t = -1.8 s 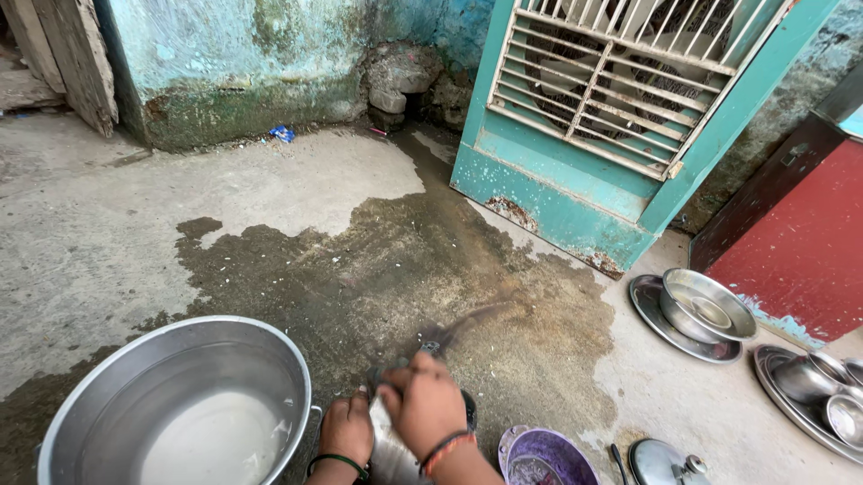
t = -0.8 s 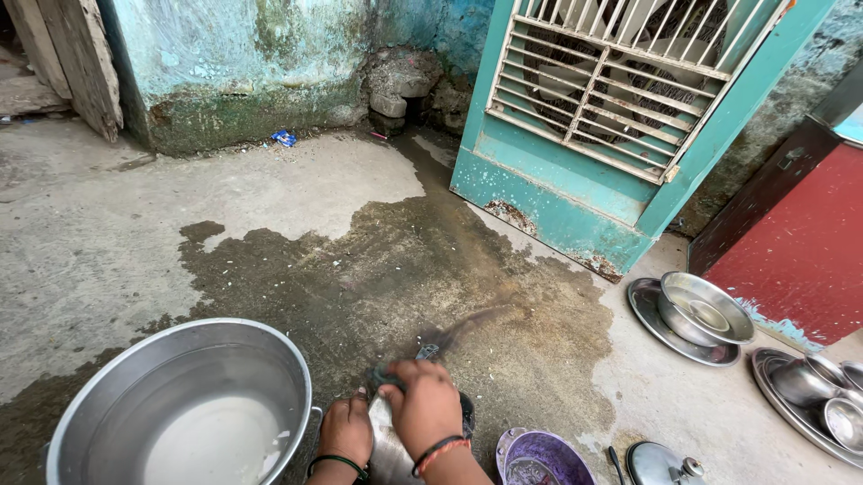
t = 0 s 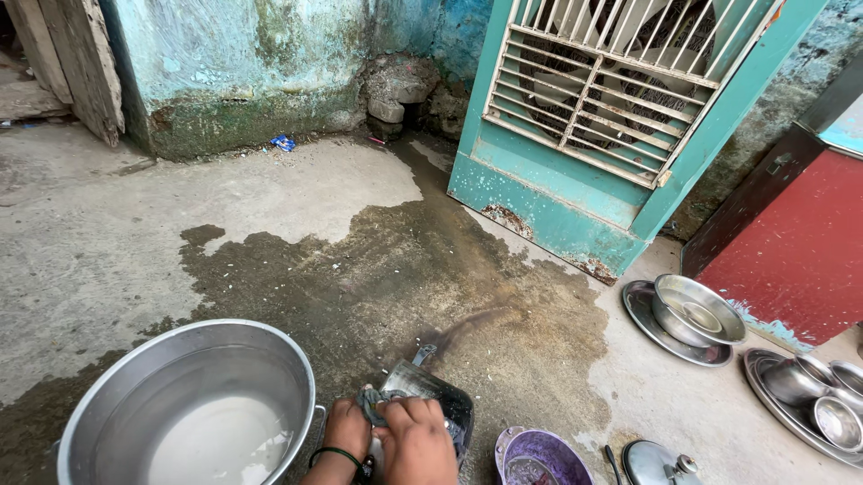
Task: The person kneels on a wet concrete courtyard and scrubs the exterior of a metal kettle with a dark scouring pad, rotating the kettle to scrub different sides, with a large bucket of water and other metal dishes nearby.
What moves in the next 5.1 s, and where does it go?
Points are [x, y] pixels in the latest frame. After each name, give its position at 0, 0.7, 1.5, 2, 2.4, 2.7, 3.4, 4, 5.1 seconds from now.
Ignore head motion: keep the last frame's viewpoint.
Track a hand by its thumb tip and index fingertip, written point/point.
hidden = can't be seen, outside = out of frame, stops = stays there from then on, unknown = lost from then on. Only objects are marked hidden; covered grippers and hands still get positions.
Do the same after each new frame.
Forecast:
metal kettle: [421, 401] [402, 411] [402, 424] [400, 424] [411, 428] [403, 430] [395, 451] [394, 447] [393, 434]
dark scouring pad: [374, 403] [401, 432] [421, 393] [427, 395] [445, 387] [421, 391] [383, 396] [401, 404] [400, 420]
left hand: [366, 394]/[369, 413] [366, 384]/[367, 416] [389, 388]/[379, 404] [388, 387]/[380, 411] [389, 387]/[380, 409] [387, 385]/[381, 412] [370, 378]/[377, 412] [365, 384]/[363, 429] [359, 388]/[364, 427]
right hand: [380, 435]/[382, 409] [419, 451]/[410, 440] [426, 409]/[427, 377] [413, 423]/[429, 373] [440, 403]/[442, 361] [413, 424]/[403, 392] [388, 427]/[384, 404] [398, 424]/[394, 401] [397, 423]/[398, 404]

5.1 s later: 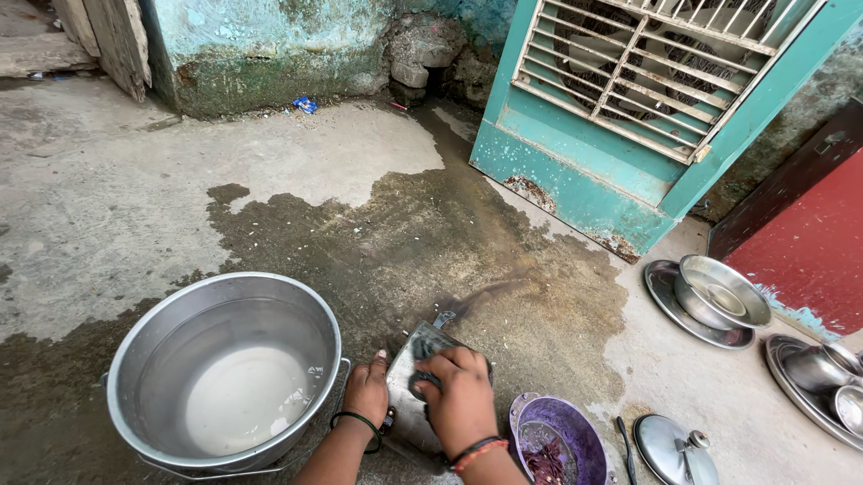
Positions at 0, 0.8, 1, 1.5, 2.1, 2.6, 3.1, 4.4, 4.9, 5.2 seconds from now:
metal kettle: [411, 396] [411, 395] [408, 394] [402, 396] [407, 398] [408, 397] [409, 397] [434, 395] [437, 394] [441, 394]
dark scouring pad: [423, 381] [430, 380] [398, 371] [399, 370] [417, 380] [415, 385] [427, 374] [458, 387] [474, 368] [480, 351]
left hand: [381, 351]/[384, 388] [380, 350]/[383, 390] [381, 351]/[388, 386] [382, 353]/[386, 390] [381, 352]/[380, 394] [380, 353]/[381, 393] [380, 355]/[381, 394] [425, 325]/[408, 353] [423, 328]/[402, 352] [419, 327]/[399, 352]
right hand: [420, 384]/[421, 366] [423, 385]/[426, 360] [399, 381]/[402, 360] [400, 380]/[403, 358] [412, 388]/[416, 362] [413, 396]/[414, 368] [422, 381]/[429, 357] [456, 398]/[457, 377] [467, 365]/[473, 356] [480, 346]/[483, 342]

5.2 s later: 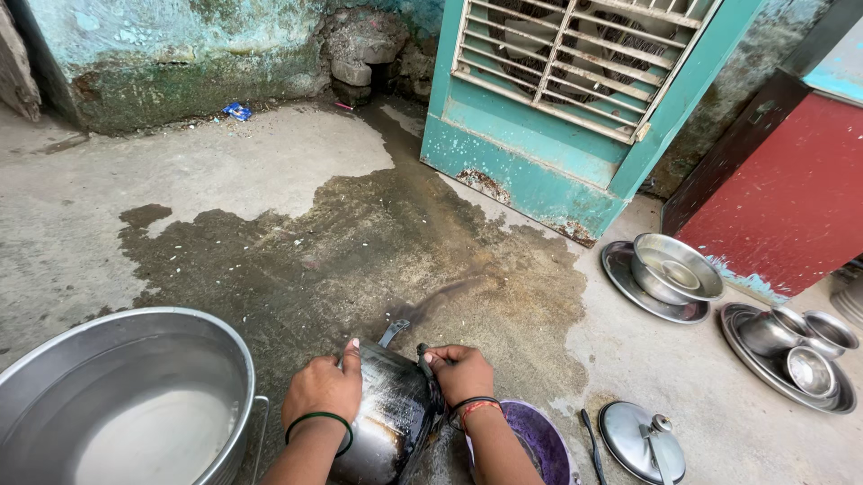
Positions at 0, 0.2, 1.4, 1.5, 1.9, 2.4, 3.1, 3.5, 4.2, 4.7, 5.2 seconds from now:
dark scouring pad: [426, 361] [407, 384] [416, 358] [406, 361] [395, 357] [386, 407] [411, 374] [439, 344] [424, 394] [422, 361] [423, 361]
left hand: [353, 345]/[338, 373] [347, 345]/[340, 378] [343, 344]/[340, 383] [341, 344]/[340, 381] [342, 343]/[340, 378] [344, 342]/[341, 373] [345, 346]/[347, 383] stops
right hand: [425, 356]/[429, 351] [406, 382]/[408, 372] [401, 358]/[412, 351] [401, 354]/[409, 350] [392, 355]/[402, 352] [372, 424]/[378, 340] [397, 398]/[400, 360] [428, 319]/[428, 308] [422, 456]/[408, 374] [411, 362]/[411, 349] [402, 369]/[401, 357]

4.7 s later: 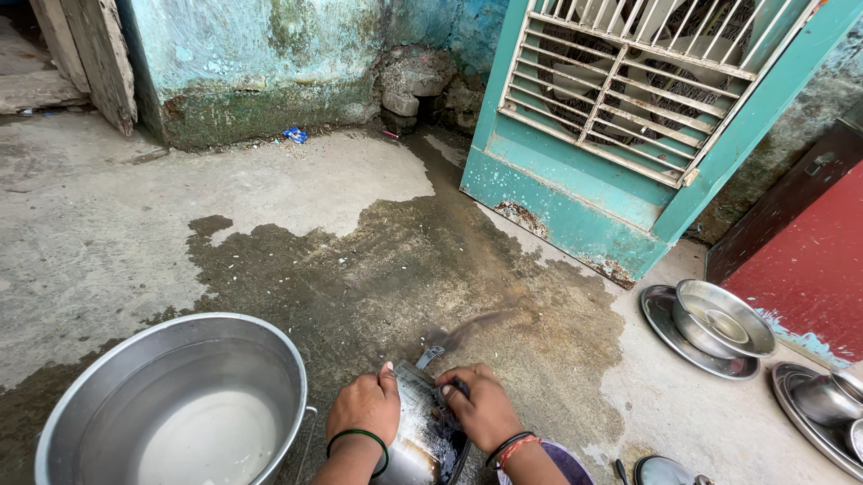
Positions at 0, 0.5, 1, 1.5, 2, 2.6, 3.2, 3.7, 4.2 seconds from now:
metal kettle: [422, 432] [419, 433] [411, 436] [411, 436] [411, 440] stops
dark scouring pad: [457, 389] [459, 390] [442, 413] [439, 374] [428, 368] [437, 372] [417, 383] [422, 374] [420, 367]
right hand: [446, 389]/[446, 376] [439, 395]/[437, 383] [423, 410]/[423, 393] [423, 381]/[436, 373] [417, 378]/[430, 366] [419, 379]/[430, 369] [408, 388]/[414, 377] [407, 383]/[418, 372] [407, 370]/[415, 361]

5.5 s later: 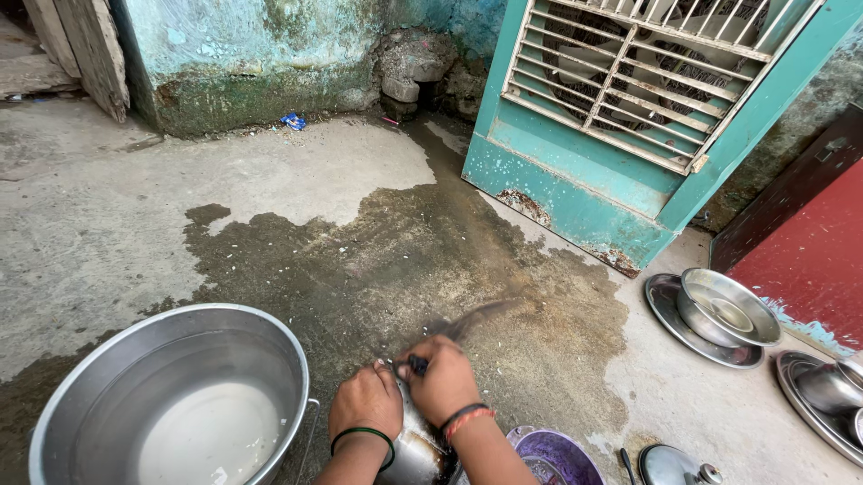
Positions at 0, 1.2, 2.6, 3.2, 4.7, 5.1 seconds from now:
dark scouring pad: [417, 364] [422, 350] [425, 370] [428, 394] [434, 379] [426, 427]
right hand: [404, 368]/[407, 358] [408, 354]/[412, 347] [411, 376]/[411, 364] [417, 400]/[416, 383] [418, 390]/[426, 380] [418, 433]/[417, 419]

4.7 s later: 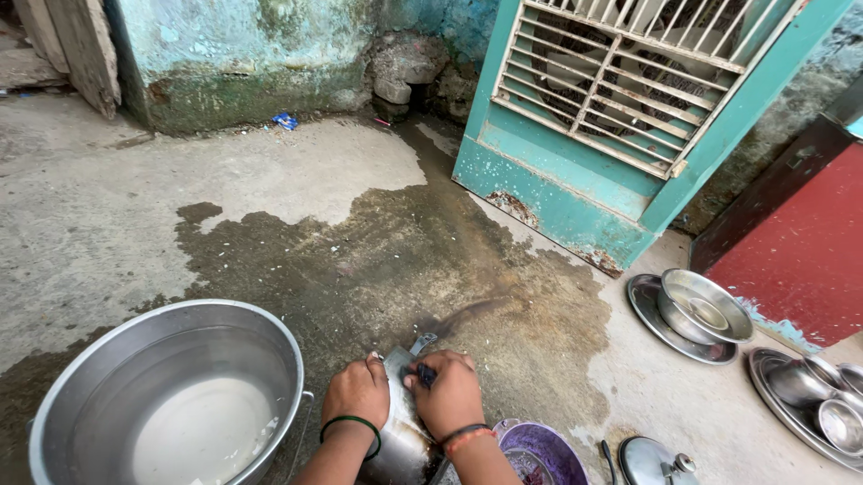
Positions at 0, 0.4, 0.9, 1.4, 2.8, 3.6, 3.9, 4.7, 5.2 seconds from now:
metal kettle: [402, 424] [400, 419] [404, 407] [400, 408] [397, 410] [396, 405] [399, 408] [400, 419] [402, 418]
dark scouring pad: [423, 375] [416, 419] [438, 376] [422, 392] [418, 397] [414, 400] [428, 406] [413, 388] [416, 383]
left hand: [374, 354]/[374, 387] [373, 354]/[373, 383] [380, 336]/[379, 364] stops
right hand: [408, 385]/[416, 375] [408, 425]/[407, 412] [422, 380]/[429, 370] [414, 404]/[410, 392] [411, 421]/[407, 407] [408, 420]/[404, 405] [426, 431]/[418, 416] [402, 411]/[399, 396] [401, 401]/[403, 386]

